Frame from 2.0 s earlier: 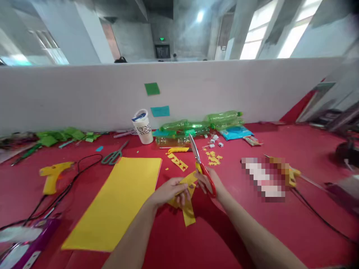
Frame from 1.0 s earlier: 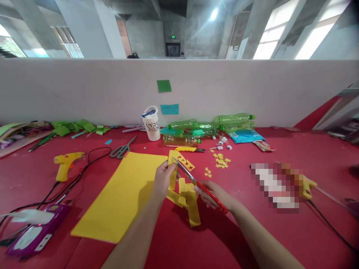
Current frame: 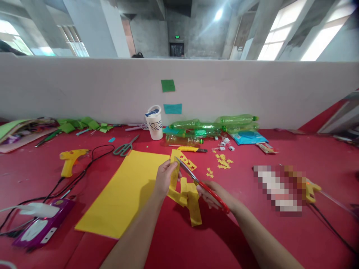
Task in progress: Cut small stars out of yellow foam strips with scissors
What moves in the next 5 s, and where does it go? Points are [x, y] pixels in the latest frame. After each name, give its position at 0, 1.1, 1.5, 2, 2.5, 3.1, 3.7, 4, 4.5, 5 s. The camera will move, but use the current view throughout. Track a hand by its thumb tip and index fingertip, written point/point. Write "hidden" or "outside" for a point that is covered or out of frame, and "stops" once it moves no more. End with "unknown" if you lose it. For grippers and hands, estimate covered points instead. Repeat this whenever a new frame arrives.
yellow foam strip: [175, 168] [174, 169] [180, 167] [182, 168] [182, 168] [182, 168] [174, 168] [172, 168] [174, 156] [162, 162]
left hand: [178, 163]/[179, 166] [172, 161]/[175, 168] [175, 164]/[175, 169] [174, 163]/[174, 170] [174, 163]/[175, 170] [175, 163]/[174, 170] [172, 161]/[172, 164] [168, 159]/[172, 159] [176, 163]/[183, 168] [169, 161]/[173, 165]
right hand: [198, 187]/[202, 195] [197, 187]/[205, 195] [196, 187]/[199, 197] [194, 190]/[195, 200] [193, 189]/[195, 200] [192, 189]/[196, 199] [194, 188]/[198, 196] [195, 186]/[200, 195] [199, 181]/[202, 193] [195, 190]/[200, 197]

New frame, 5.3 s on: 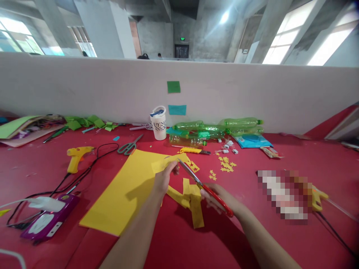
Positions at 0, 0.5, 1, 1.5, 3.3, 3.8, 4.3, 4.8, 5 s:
right hand: [201, 193]/[205, 199] [202, 195]/[204, 200] [202, 192]/[205, 201] [202, 191]/[206, 201] [194, 192]/[195, 204] [193, 191]/[195, 203] [195, 189]/[199, 200] [199, 192]/[204, 199] [202, 192]/[207, 197]

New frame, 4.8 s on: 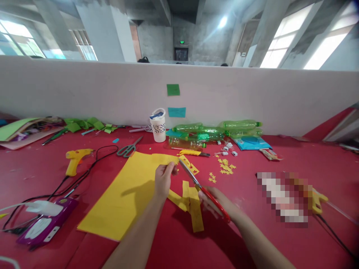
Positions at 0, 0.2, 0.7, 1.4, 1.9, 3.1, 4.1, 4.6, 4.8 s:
yellow foam strip: [165, 160] [168, 160] [167, 159] [167, 153] [168, 154] [170, 154] [169, 154] [164, 163] [164, 163]

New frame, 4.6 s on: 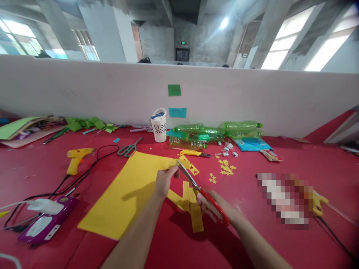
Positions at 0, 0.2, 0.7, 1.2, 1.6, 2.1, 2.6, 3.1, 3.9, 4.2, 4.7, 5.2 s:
yellow foam strip: [165, 163] [165, 163] [165, 163] [165, 163] [164, 163] [167, 155] [175, 155] [181, 153] [185, 155] stops
left hand: [177, 167]/[179, 175] [177, 167]/[178, 176] [176, 167]/[178, 177] [177, 166]/[178, 177] [176, 166]/[178, 175] [174, 164]/[174, 170] [175, 166]/[172, 173] [176, 166]/[177, 170] stops
right hand: [197, 197]/[199, 206] [198, 196]/[201, 205] [197, 193]/[200, 204] [197, 193]/[200, 204] [196, 193]/[201, 205] [198, 196]/[205, 203] stops

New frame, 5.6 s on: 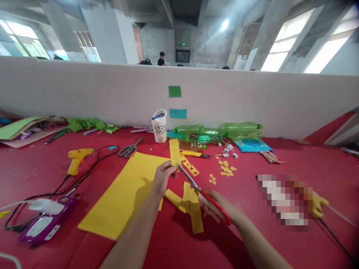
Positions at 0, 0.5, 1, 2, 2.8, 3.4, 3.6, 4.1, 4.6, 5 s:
yellow foam strip: [175, 153] [175, 154] [176, 155] [184, 158] [184, 170] stops

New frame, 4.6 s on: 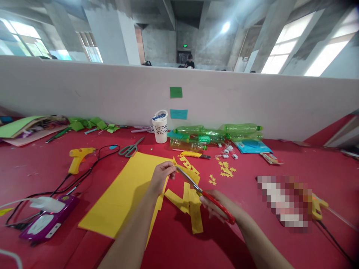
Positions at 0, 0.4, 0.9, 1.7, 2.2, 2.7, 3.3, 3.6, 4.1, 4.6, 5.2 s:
red-handled scissors: [205, 194] [203, 194] [202, 193] [202, 194] [201, 193] [208, 186] [231, 170] [234, 170] [222, 173] [233, 169] [222, 173]
yellow foam strip: [187, 173] [186, 172] [183, 164] [183, 163] [182, 164] [188, 171] [205, 191] [205, 191] [203, 187] [203, 182] [186, 182]
left hand: [175, 168]/[175, 172] [175, 167]/[175, 172] [176, 166]/[176, 174] [177, 166]/[176, 174] [177, 166]/[176, 173] [179, 168]/[180, 173] [206, 180]/[205, 185] [208, 180]/[207, 182] [204, 184]/[208, 177] [191, 169]/[193, 168] [200, 183]/[200, 195]
right hand: [200, 200]/[207, 207] [199, 197]/[205, 206] [198, 196]/[202, 207] [197, 197]/[203, 207] [197, 196]/[203, 207] [203, 187]/[204, 195] [221, 172]/[226, 181] [224, 171]/[228, 179] [213, 178]/[220, 181] [217, 180]/[220, 175] [210, 180]/[215, 180]

